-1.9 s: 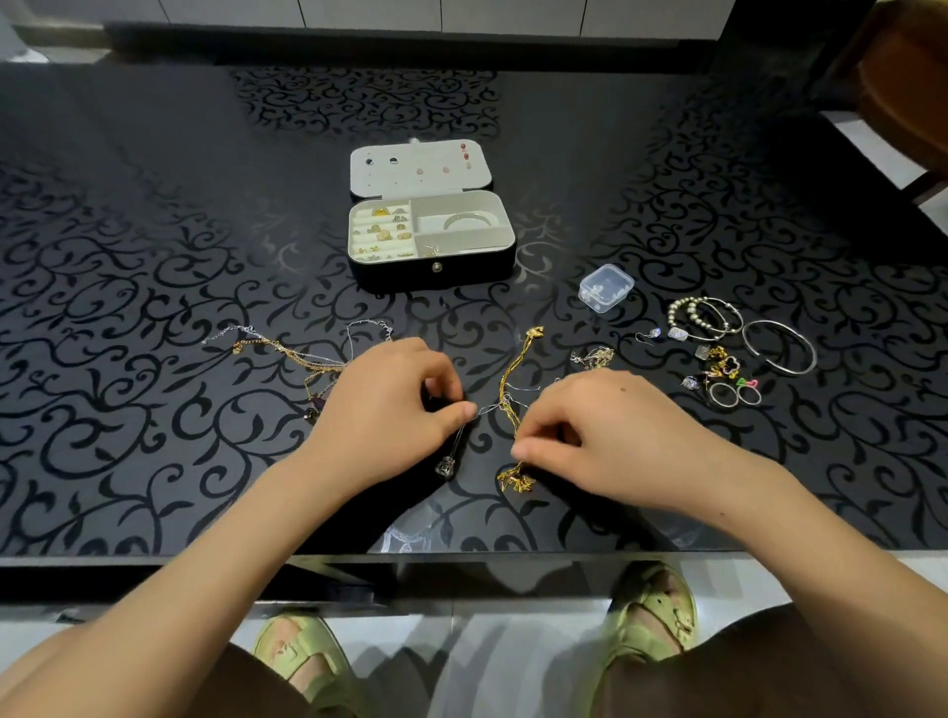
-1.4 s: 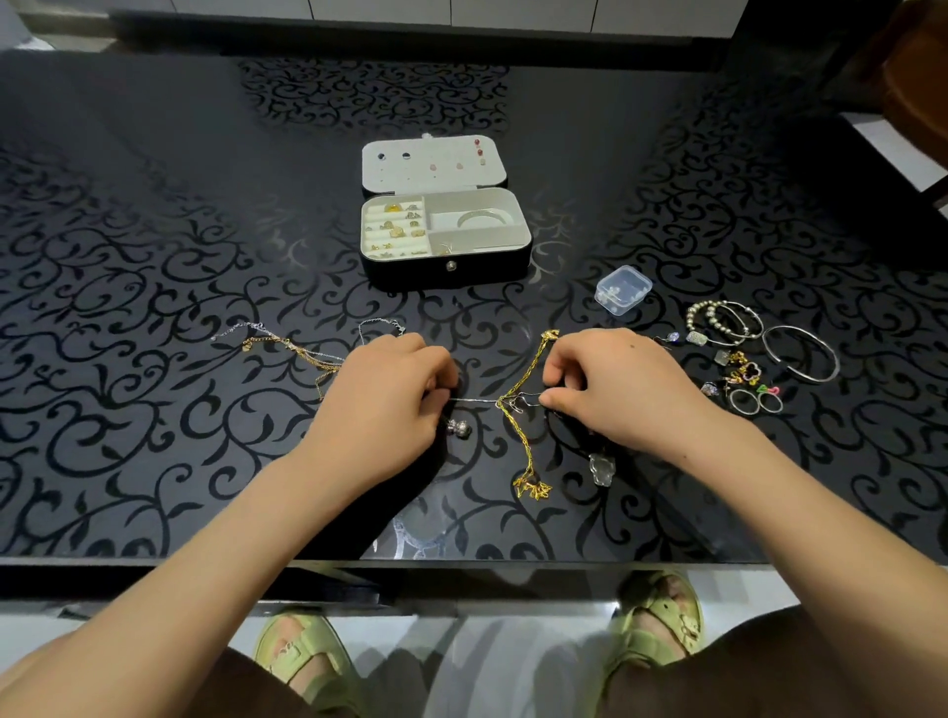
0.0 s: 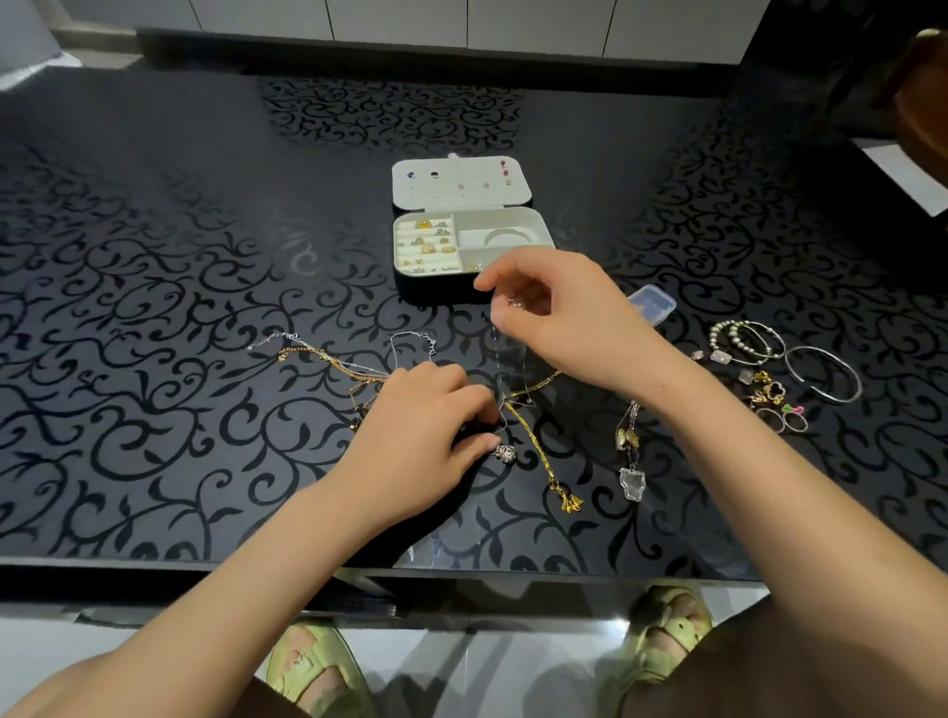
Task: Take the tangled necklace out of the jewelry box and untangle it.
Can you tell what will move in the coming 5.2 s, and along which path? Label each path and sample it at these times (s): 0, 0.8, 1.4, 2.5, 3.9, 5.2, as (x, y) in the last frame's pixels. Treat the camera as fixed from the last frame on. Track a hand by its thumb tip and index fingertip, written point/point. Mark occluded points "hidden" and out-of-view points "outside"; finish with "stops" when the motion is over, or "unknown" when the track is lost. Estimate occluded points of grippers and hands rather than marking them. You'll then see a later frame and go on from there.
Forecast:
gold chain necklace: (518, 419) (511, 415) (526, 424) (552, 427) (561, 413) (553, 348)
silver necklace with round pendant: (501, 385) (495, 420) (523, 397) (529, 395) (577, 421) (536, 401)
left hand: (504, 434)/(485, 428) (508, 369)/(512, 361) (506, 339)/(508, 351) (533, 415)/(518, 408) (574, 428)/(550, 423) (483, 312)/(507, 338)
right hand: (497, 307)/(472, 289) (550, 367)/(560, 372) (604, 387)/(619, 403) (619, 347)/(624, 362) (589, 423)/(594, 422) (596, 320)/(592, 328)

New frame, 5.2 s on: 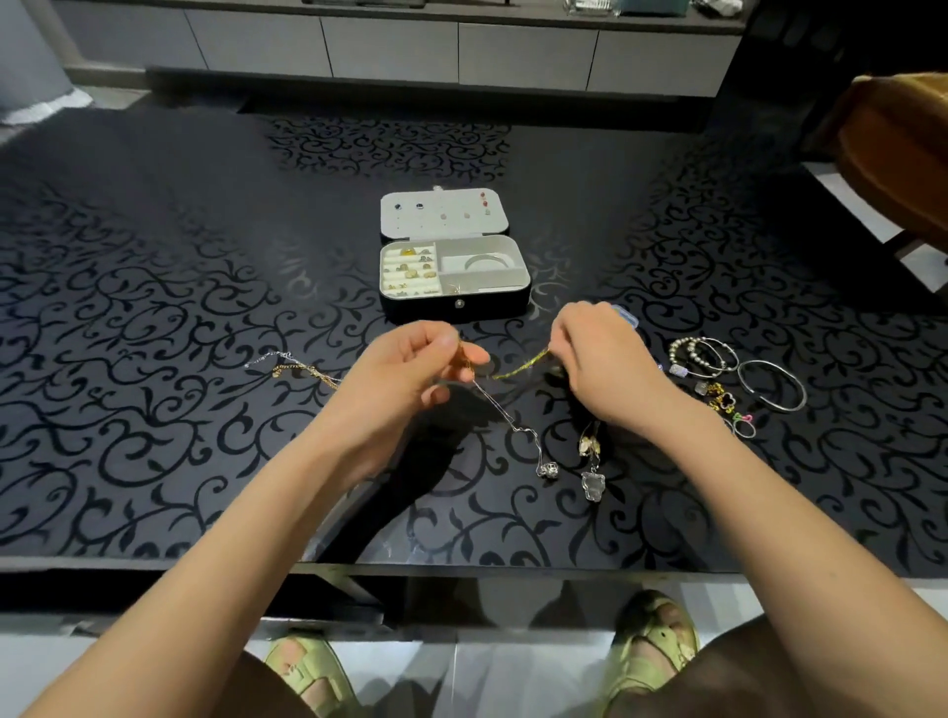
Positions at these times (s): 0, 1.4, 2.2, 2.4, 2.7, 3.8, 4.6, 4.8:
gold chain necklace: (526, 364) (565, 317) (588, 300) stops
silver necklace with round pendant: (501, 410) (502, 415) (550, 359) (588, 304) (604, 307) stops
tangled necklaces with butterfly and clear pendants: (590, 446) (590, 446) (590, 446) (590, 446) (590, 446) (591, 425) (507, 428) (500, 430)
left hand: (454, 331)/(476, 354) (496, 342)/(511, 343) (493, 342)/(495, 358) (531, 327)/(535, 335) (565, 321)/(562, 329) (640, 458)/(586, 442) (434, 423)/(432, 438) (413, 417)/(413, 434)
right hand: (562, 338)/(559, 345) (576, 310)/(584, 323) (599, 338)/(616, 350) (640, 259)/(651, 264) (643, 260)/(653, 259) (623, 411)/(612, 397) (556, 409)/(566, 421) (547, 408)/(555, 417)

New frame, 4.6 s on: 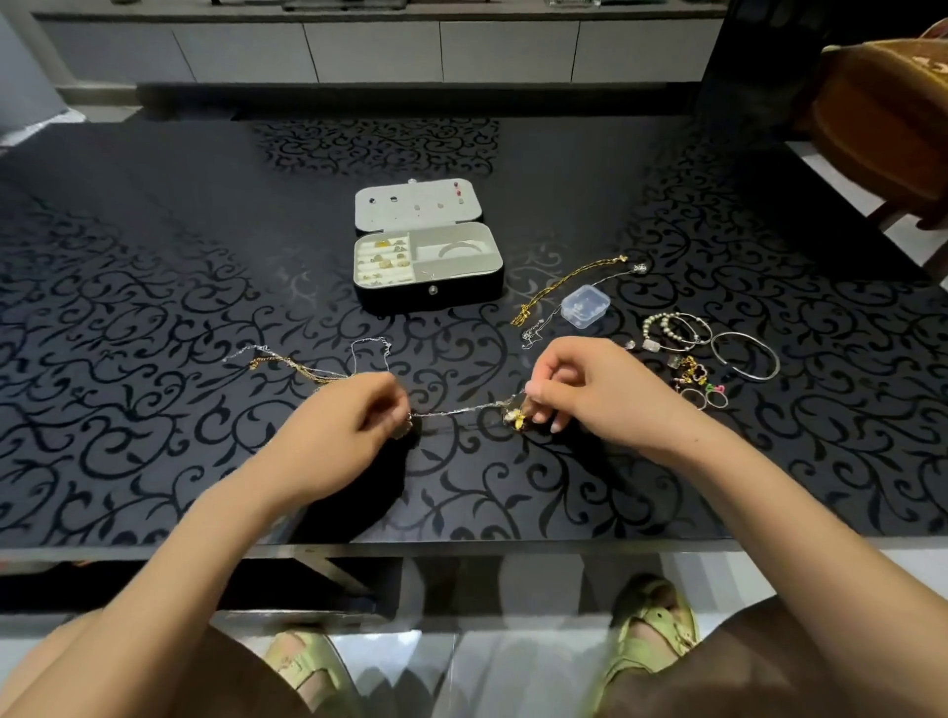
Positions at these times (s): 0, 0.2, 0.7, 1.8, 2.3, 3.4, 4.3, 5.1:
tangled necklaces with butterfly and clear pendants: (481, 409) (470, 409) (475, 431) (517, 426) (506, 433) (523, 426) (517, 427) (515, 427)
left hand: (405, 404)/(403, 419) (384, 399)/(382, 415) (385, 384)/(384, 396) (482, 458)/(499, 411) (472, 477)/(492, 401) (483, 455)/(492, 445) (467, 426)/(507, 419) (459, 426)/(507, 422)
right hand: (524, 385)/(534, 397) (510, 383)/(517, 390) (519, 405)/(518, 400) (556, 439)/(559, 421) (523, 432)/(519, 409) (572, 415)/(580, 420) (524, 396)/(522, 407) (506, 398)/(515, 408)

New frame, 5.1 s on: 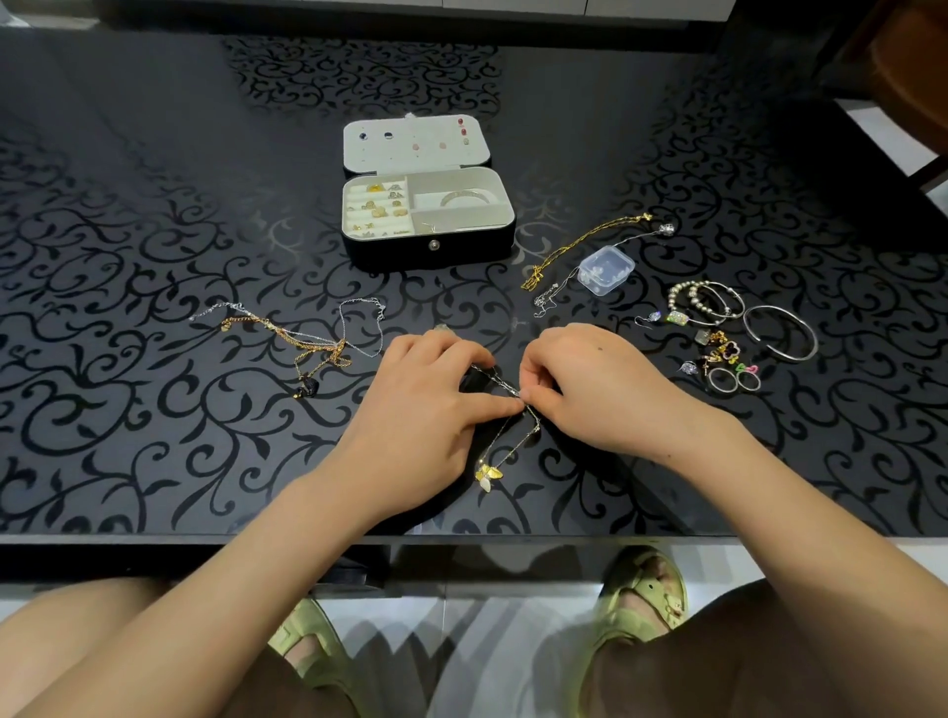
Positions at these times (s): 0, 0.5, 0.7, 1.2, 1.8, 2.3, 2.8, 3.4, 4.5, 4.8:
left hand: (462, 405)/(515, 400) (462, 406)/(513, 402) (462, 406)/(515, 401) (455, 396)/(510, 394) (455, 391)/(508, 387) (524, 362)/(525, 356) (525, 369)/(524, 362) (468, 386)/(525, 385) (465, 385)/(524, 384) (471, 390)/(522, 392)
right hand: (516, 374)/(526, 385) (529, 367)/(536, 384) (521, 373)/(531, 389) (518, 360)/(526, 373) (515, 343)/(522, 354) (539, 385)/(550, 371) (546, 383)/(551, 375) (525, 381)/(530, 381) (516, 379)/(530, 387) (524, 371)/(529, 386)

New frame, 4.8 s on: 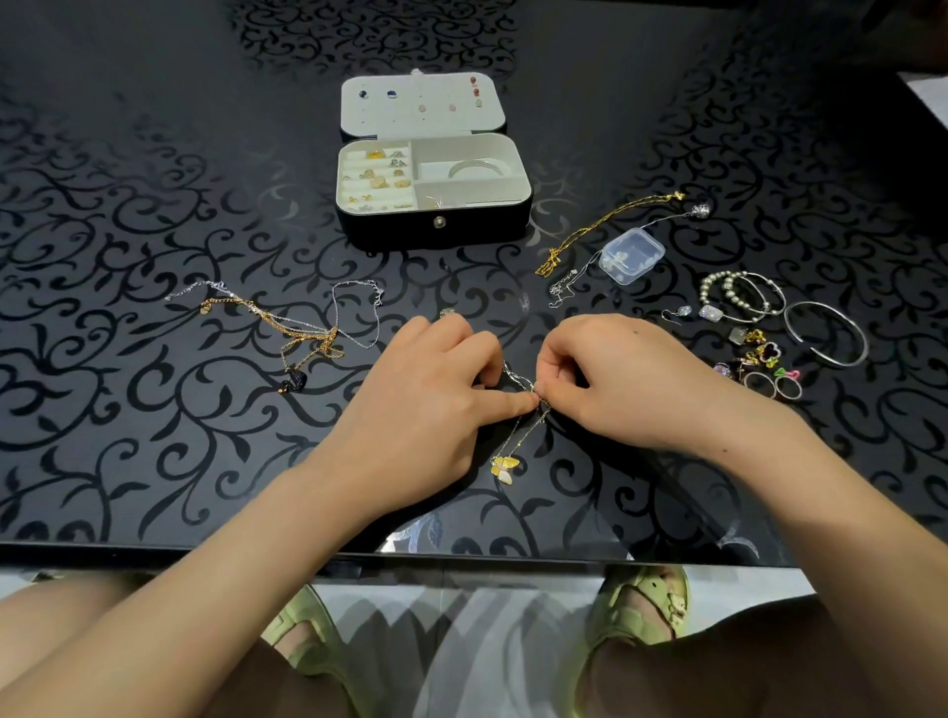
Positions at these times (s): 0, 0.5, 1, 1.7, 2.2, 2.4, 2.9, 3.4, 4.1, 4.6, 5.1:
tangled necklaces with butterfly and clear pendants: (539, 403) (541, 396) (538, 390) (535, 388) (539, 383) stops
left hand: (477, 391)/(533, 392) (469, 392)/(530, 394) (467, 389)/(521, 379) (469, 385)/(525, 374) (463, 380)/(520, 380) (464, 380)/(519, 379) (449, 381)/(519, 382) (442, 373)/(512, 372) (462, 377)/(515, 377) (458, 380)/(514, 379) (476, 388)/(515, 376)
right hand: (537, 370)/(542, 386) (545, 345)/(551, 358) (538, 360)/(547, 374) (523, 354)/(553, 370) (536, 342)/(557, 356) (536, 333)/(558, 348) (541, 339)/(570, 341) (538, 339)/(562, 345) (563, 370)/(561, 388) (562, 389)/(561, 405) (560, 387)/(556, 404)

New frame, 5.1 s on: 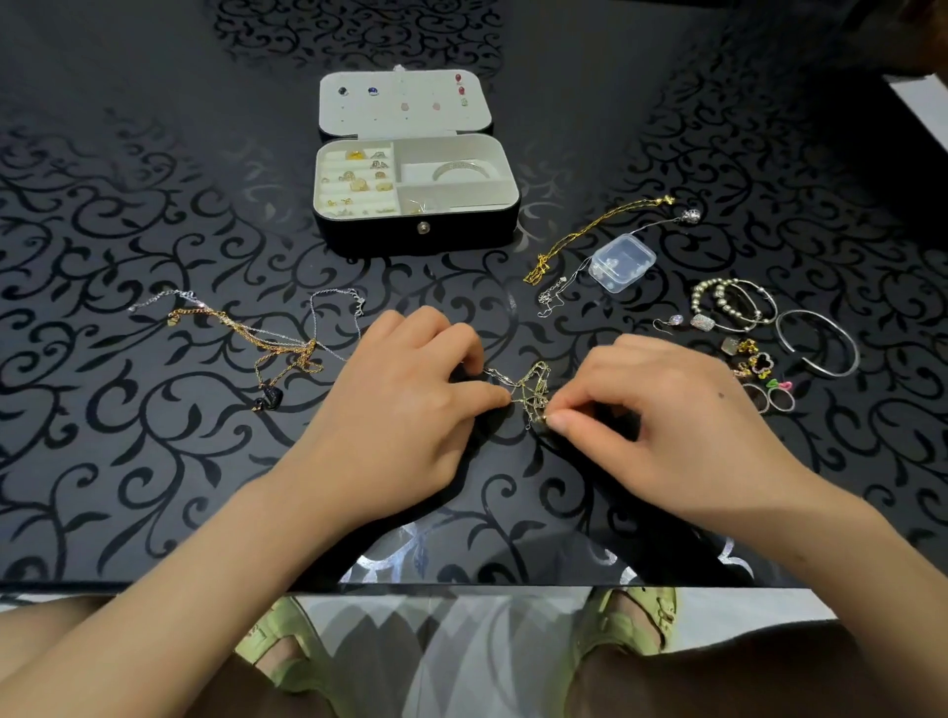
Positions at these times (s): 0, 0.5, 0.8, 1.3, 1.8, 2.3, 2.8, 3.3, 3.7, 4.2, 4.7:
tangled necklaces with butterfly and clear pendants: (532, 395) (541, 401) (555, 411) (555, 408) (563, 395) (571, 404) (569, 409) (575, 402) (578, 409) (597, 420) (593, 420)
left hand: (463, 403)/(503, 390) (496, 392)/(509, 387) (527, 419)/(551, 401) (537, 431)/(548, 404) (531, 428)/(544, 400) (564, 454)/(568, 419) (569, 486)/(577, 446) (576, 510)/(588, 458) (582, 520)/(589, 472) (586, 450)/(581, 411) (597, 465)/(598, 426)
right hand: (551, 406)/(546, 422) (550, 431)/(570, 416) (567, 424)/(583, 417) (573, 400)/(581, 412) (593, 366)/(595, 383) (586, 411)/(604, 422) (603, 365)/(613, 383) (627, 376)/(639, 392) (619, 346)/(626, 357) (643, 399)/(660, 420) (606, 412)/(603, 410)

